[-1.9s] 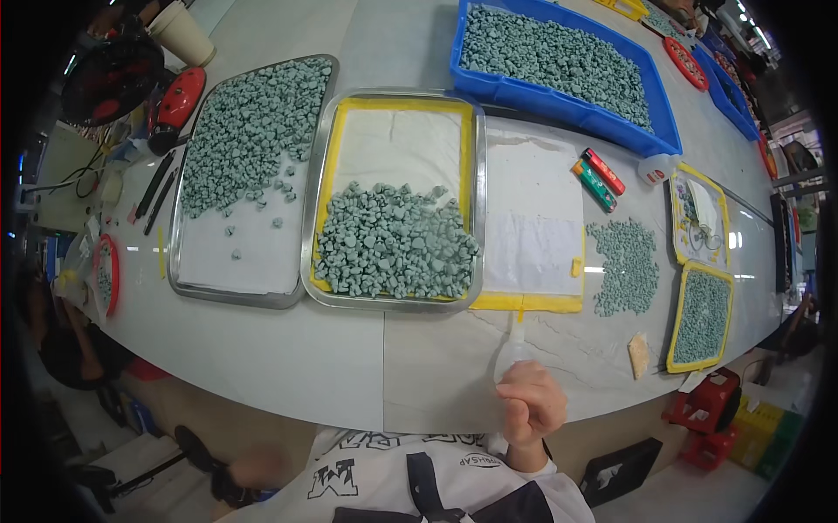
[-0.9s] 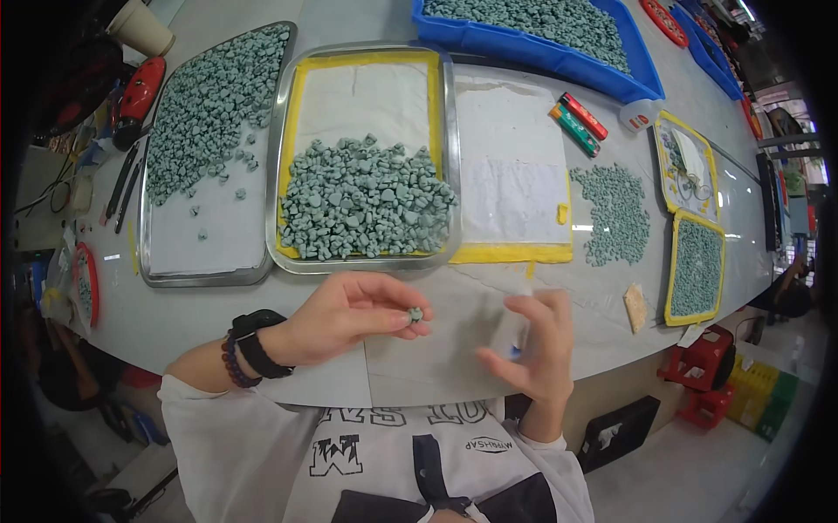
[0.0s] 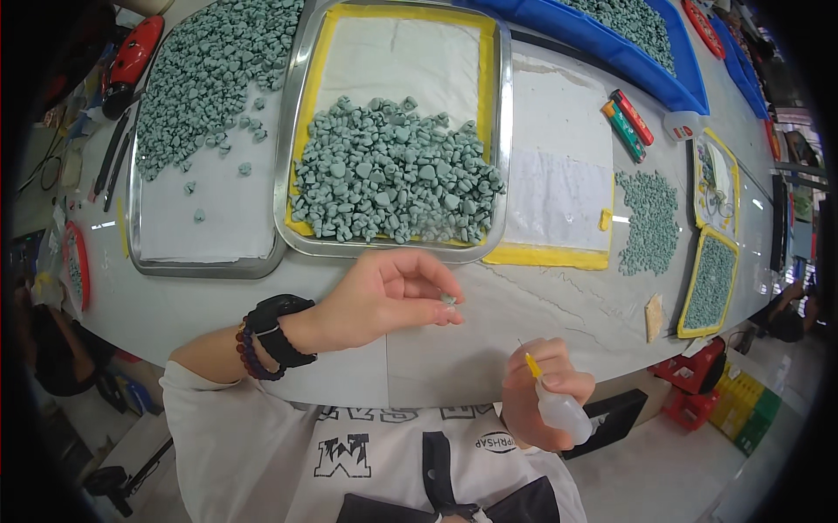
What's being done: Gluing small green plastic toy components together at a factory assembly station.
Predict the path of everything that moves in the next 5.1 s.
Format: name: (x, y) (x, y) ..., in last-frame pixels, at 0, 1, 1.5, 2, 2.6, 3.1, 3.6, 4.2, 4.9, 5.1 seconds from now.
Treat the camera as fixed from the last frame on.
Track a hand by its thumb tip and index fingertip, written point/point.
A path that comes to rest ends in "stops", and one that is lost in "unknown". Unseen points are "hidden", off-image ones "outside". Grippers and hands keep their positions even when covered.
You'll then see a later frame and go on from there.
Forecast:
glue bottle with yellow nozzle: (559, 407) (524, 390) (522, 388) (521, 386) (521, 385) (525, 382) (528, 387) (518, 386) (525, 323) (529, 285)
green plastic toy body: (449, 302) (455, 326) (454, 325) (454, 327) (454, 326) (454, 326) (455, 326) (453, 325) (438, 323) (438, 324)
left hand: (439, 312)/(456, 291) (440, 337)/(461, 313) (440, 338)/(462, 315) (440, 339)/(462, 315) (440, 337)/(459, 313) (441, 335)/(460, 313) (438, 338)/(457, 312) (438, 337)/(458, 312) (426, 334)/(443, 309) (425, 335)/(445, 310)
right hand: (566, 442)/(548, 373) (527, 420)/(485, 354) (516, 407)/(483, 354) (514, 407)/(481, 354) (515, 409)/(480, 351) (525, 413)/(487, 351) (525, 418)/(487, 361) (508, 418)/(481, 354) (539, 323)/(538, 304) (619, 307)/(628, 295)

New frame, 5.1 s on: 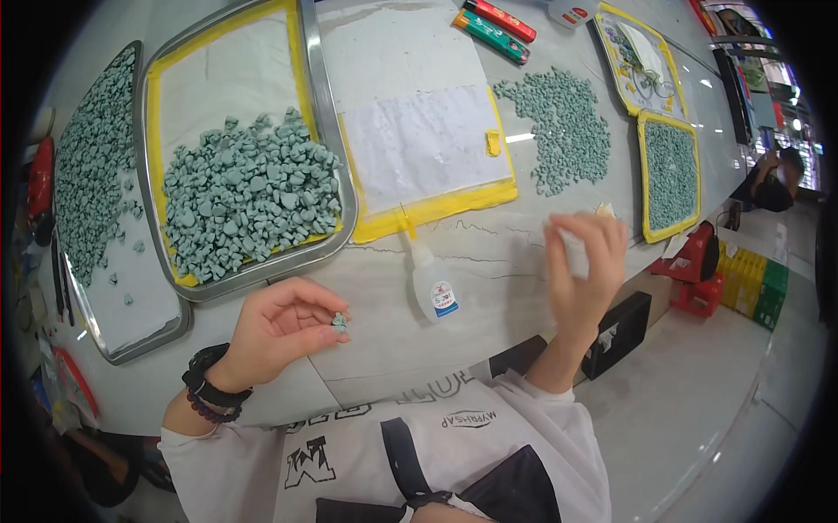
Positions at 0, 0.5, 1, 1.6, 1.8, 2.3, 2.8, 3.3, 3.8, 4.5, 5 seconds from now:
green plastic toy body: (339, 322) (341, 323) (342, 315) (348, 312) (354, 307) (353, 312) (351, 310) (347, 306) (346, 312) (339, 316) (139, 281)
tiny green plastic part: hidden (543, 194) (534, 217) (512, 249) (349, 314) (352, 316) (350, 314) (343, 313) (341, 319) hidden hidden
left hand: (331, 336)/(340, 306) (329, 337)/(340, 307) (330, 331)/(342, 301) (330, 327)/(342, 302) (329, 323)/(342, 298) (336, 329)/(346, 298) (334, 322)/(346, 297) (327, 321)/(338, 300) (327, 331)/(335, 314) (325, 327)/(330, 317) (132, 305)/(123, 284)
right hand: (550, 234)/(553, 220) (557, 202)/(560, 196) (545, 227)/(550, 220) (509, 261)/(514, 258) (389, 319)/(369, 319) (378, 317)/(358, 318) (370, 315)/(370, 326) (370, 317)/(352, 316) (364, 319)/(354, 316) (361, 322)/(342, 320) (417, 338)/(404, 340)

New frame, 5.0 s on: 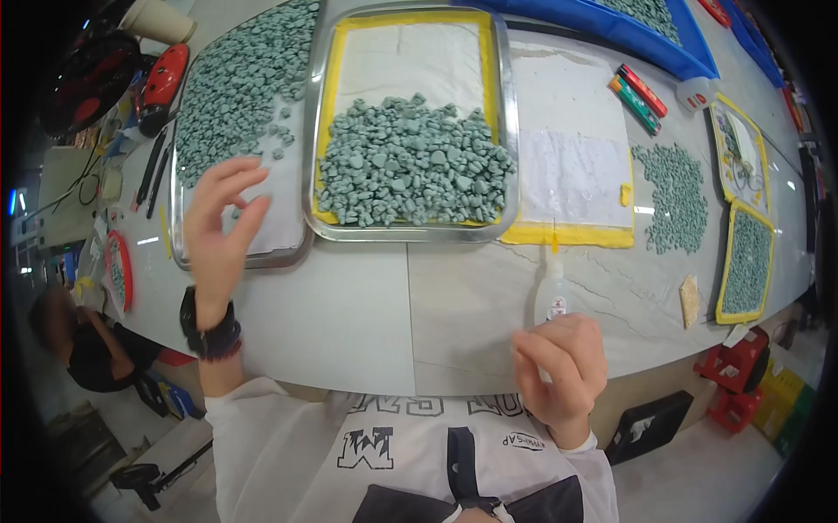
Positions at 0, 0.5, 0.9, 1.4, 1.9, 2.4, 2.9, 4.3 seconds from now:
glue bottle with yellow nozzle: (553, 292) (553, 292) (553, 292) (553, 292) (553, 292) (565, 387) (550, 370) (548, 365)
green plastic toy body: hidden hidden hidden hidden (445, 90) (480, 314) (483, 303) hidden
right hand: (529, 343)/(526, 337) (538, 352)/(542, 343) (554, 347)/(554, 340) (558, 342)/(610, 283) (530, 343)/(552, 282) (497, 429)/(551, 356) (555, 439)/(519, 344) (549, 400)/(516, 340)

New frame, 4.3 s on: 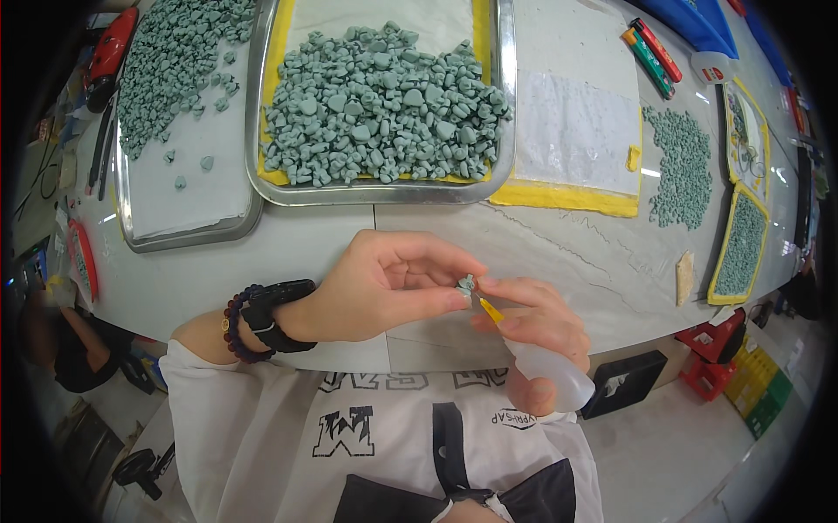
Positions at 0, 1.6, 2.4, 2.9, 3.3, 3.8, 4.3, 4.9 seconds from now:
glue bottle with yellow nozzle: (547, 369) (560, 236) stops
green plastic toy body: hidden (449, 278) (456, 286) (462, 302) (465, 298) (464, 290) (462, 294) (462, 282)
tiny green plastic part: hidden hidden (645, 208) (484, 281) (479, 267) (480, 265) (479, 274) (469, 294)
right hand: (544, 402)/(504, 323) (662, 249)/(672, 238) (653, 220)/(656, 213) (508, 290)/(503, 283) (500, 277)/(496, 268) (494, 271)/(497, 267) (495, 276)/(496, 270) (484, 297)/(485, 291)

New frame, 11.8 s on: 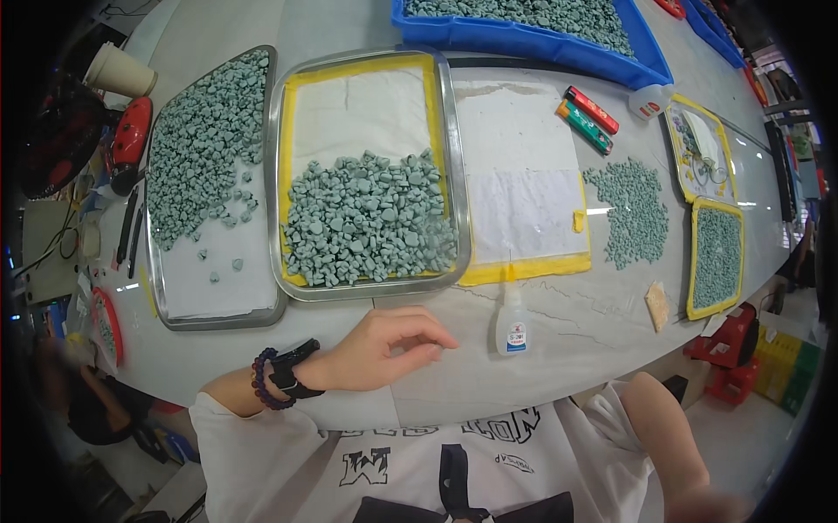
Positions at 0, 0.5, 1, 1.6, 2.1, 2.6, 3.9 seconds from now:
glue bottle with yellow nozzle: (512, 323) (512, 323) (512, 323) (512, 323) (512, 323) (512, 323) (502, 391)
left hand: (434, 353)/(451, 347) (436, 354)/(454, 348) (433, 353)/(451, 348) (429, 344)/(448, 328) (430, 343)/(450, 323) (433, 341)/(453, 322) (432, 359)/(450, 330)

